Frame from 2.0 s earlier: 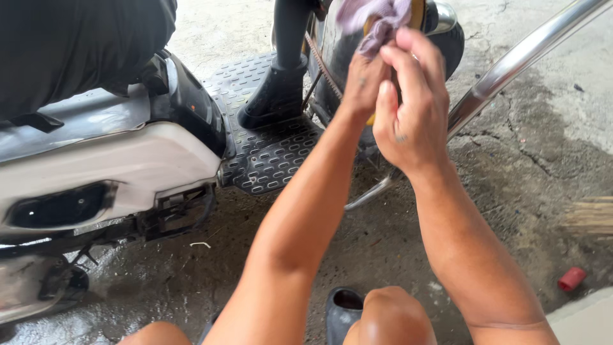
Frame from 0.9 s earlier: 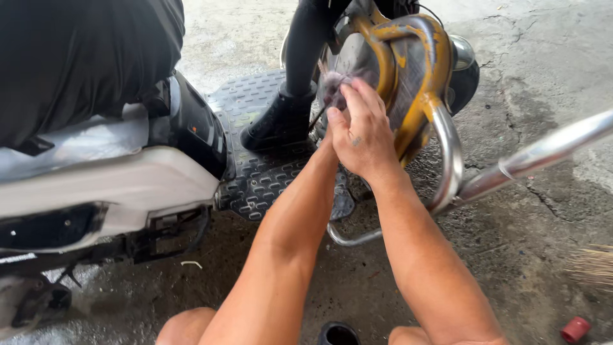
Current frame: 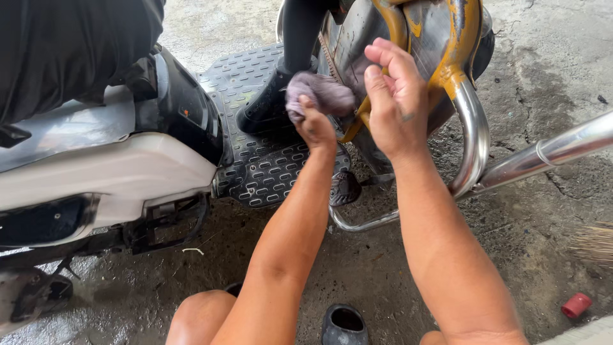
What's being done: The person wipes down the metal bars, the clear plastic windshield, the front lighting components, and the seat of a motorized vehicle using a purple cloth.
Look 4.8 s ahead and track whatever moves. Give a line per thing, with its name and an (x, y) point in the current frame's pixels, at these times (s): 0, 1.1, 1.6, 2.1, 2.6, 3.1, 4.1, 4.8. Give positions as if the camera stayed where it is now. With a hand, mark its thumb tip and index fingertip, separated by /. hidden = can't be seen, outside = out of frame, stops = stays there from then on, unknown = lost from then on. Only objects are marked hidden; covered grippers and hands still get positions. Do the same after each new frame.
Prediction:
purple cloth: (321, 95) (347, 98) (384, 80) (342, 108) (299, 138) (320, 164) (356, 144) (324, 122)
left hand: (305, 94)/(314, 85) (398, 119)/(388, 103) (403, 98)/(406, 84) (411, 127)/(415, 113) (291, 122)/(309, 121) (283, 154)/(286, 160) (299, 178)/(301, 181) (299, 129)/(316, 124)
right hand: (372, 67)/(366, 51) (366, 70)/(361, 61) (367, 81)/(365, 61) (355, 84)/(353, 82) (312, 156)/(300, 119) (295, 194)/(289, 187) (326, 177)/(335, 173) (313, 141)/(311, 121)

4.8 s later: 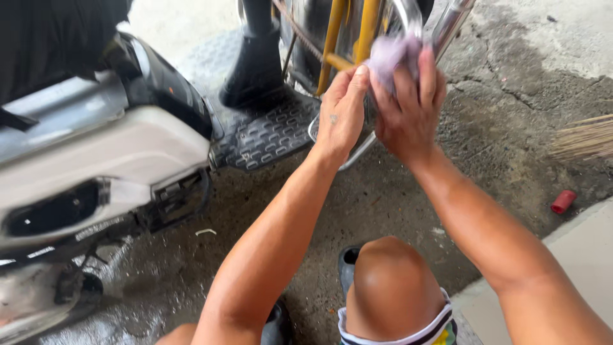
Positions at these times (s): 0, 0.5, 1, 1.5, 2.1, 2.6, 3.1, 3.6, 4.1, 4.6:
purple cloth: (395, 58) (352, 6) (391, 91) outside outside hidden hidden hidden (398, 93) (505, 39)
left hand: (366, 71)/(375, 69) (338, 38)/(333, 19) (400, 11)/outside outside outside outside outside outside outside outside
right hand: (384, 80)/(381, 59) (342, 45)/(346, 26) (410, 58)/(407, 44) outside outside outside outside outside (406, 56)/(437, 25) (510, 20)/outside

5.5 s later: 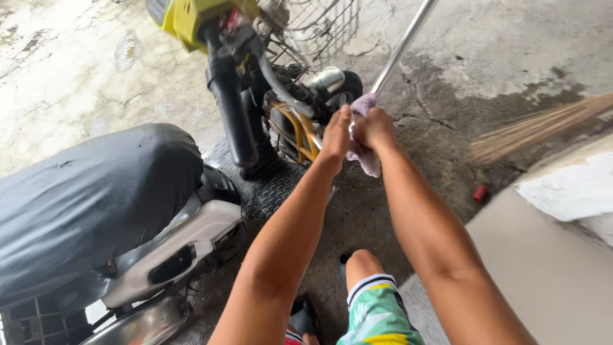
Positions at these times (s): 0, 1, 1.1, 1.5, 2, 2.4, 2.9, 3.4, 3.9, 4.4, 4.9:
purple cloth: (364, 132) (216, 126) (227, 118) (228, 122) (264, 80) outside outside outside (351, 33) (339, 10) outside
left hand: (345, 107)/(349, 108) (209, 147)/(226, 150) (214, 146)/(228, 147) (229, 140)/(216, 138) (246, 98)/(245, 92) (249, 15)/(258, 2) (239, 57)/(274, 23) outside (309, 47)/(333, 44) (302, 62)/(251, 69) outside
right hand: (354, 111)/(364, 117) (220, 132)/(224, 133) (233, 124)/(240, 126) (237, 126)/(248, 125) (269, 83)/(273, 83) outside outside outside (347, 52)/(352, 26) (313, 33)/outside (275, 4)/outside

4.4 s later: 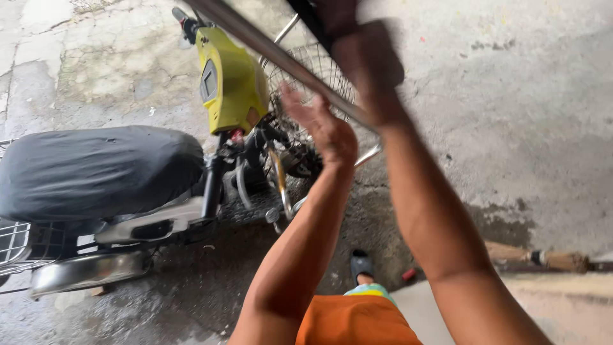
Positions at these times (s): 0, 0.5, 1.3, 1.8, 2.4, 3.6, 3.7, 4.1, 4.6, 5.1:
purple cloth: (369, 53) (310, 30) outside outside outside outside outside outside outside outside
left hand: (318, 92)/(281, 82) (300, 27)/outside outside outside outside outside outside outside outside outside
right hand: (340, 67)/(351, 25) (300, 39)/(265, 22) outside outside outside outside outside outside outside outside

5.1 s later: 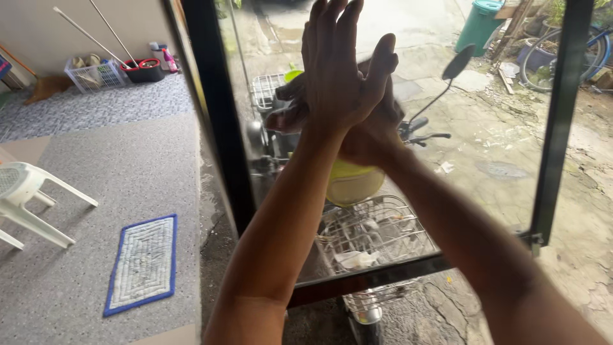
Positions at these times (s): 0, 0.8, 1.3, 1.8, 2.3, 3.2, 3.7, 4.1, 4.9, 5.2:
purple cloth: (335, 101) (493, 59) (413, 190) (319, 195) (261, 256) (442, 239) (560, 228) (552, 179) (453, 152) (501, 37)
left hand: (389, 45)/(355, 0) (439, 39)/(428, 8) (393, 174)/(379, 149) (326, 239)/(310, 210) (252, 318)/(240, 289) (410, 284)/(390, 258) (560, 221)/(508, 187) (575, 125)/(564, 126) (433, 74)/(413, 69) (407, 76)/(393, 62)
right hand: (375, 87)/(382, 71) (457, 81)/(472, 55) (404, 160)/(415, 136) (323, 185)/(326, 165) (264, 272)/(263, 245) unknown

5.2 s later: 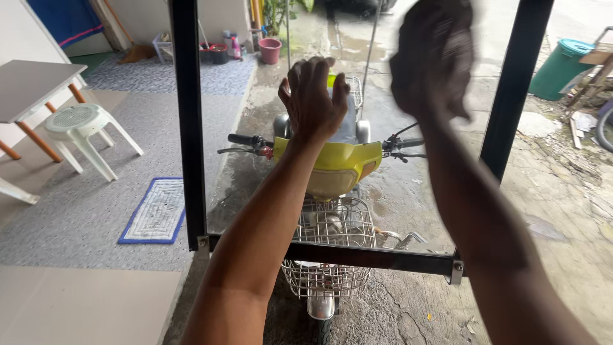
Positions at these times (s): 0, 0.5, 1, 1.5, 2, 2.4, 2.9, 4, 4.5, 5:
purple cloth: (436, 48) (416, 56) (501, 24) outside outside (536, 20) (500, 173) (403, 182) hidden hidden
left hand: (342, 79)/(330, 65) (366, 48)/(355, 38) (474, 21)/(461, 5) outside outside (519, 14)/outside (498, 152)/(504, 124) (397, 173)/(383, 149) (407, 112)/(390, 99) (348, 137)/(337, 125)
right hand: (401, 53)/(421, 8) (387, 74)/(409, 29) (452, 61)/(463, 17) outside unknown

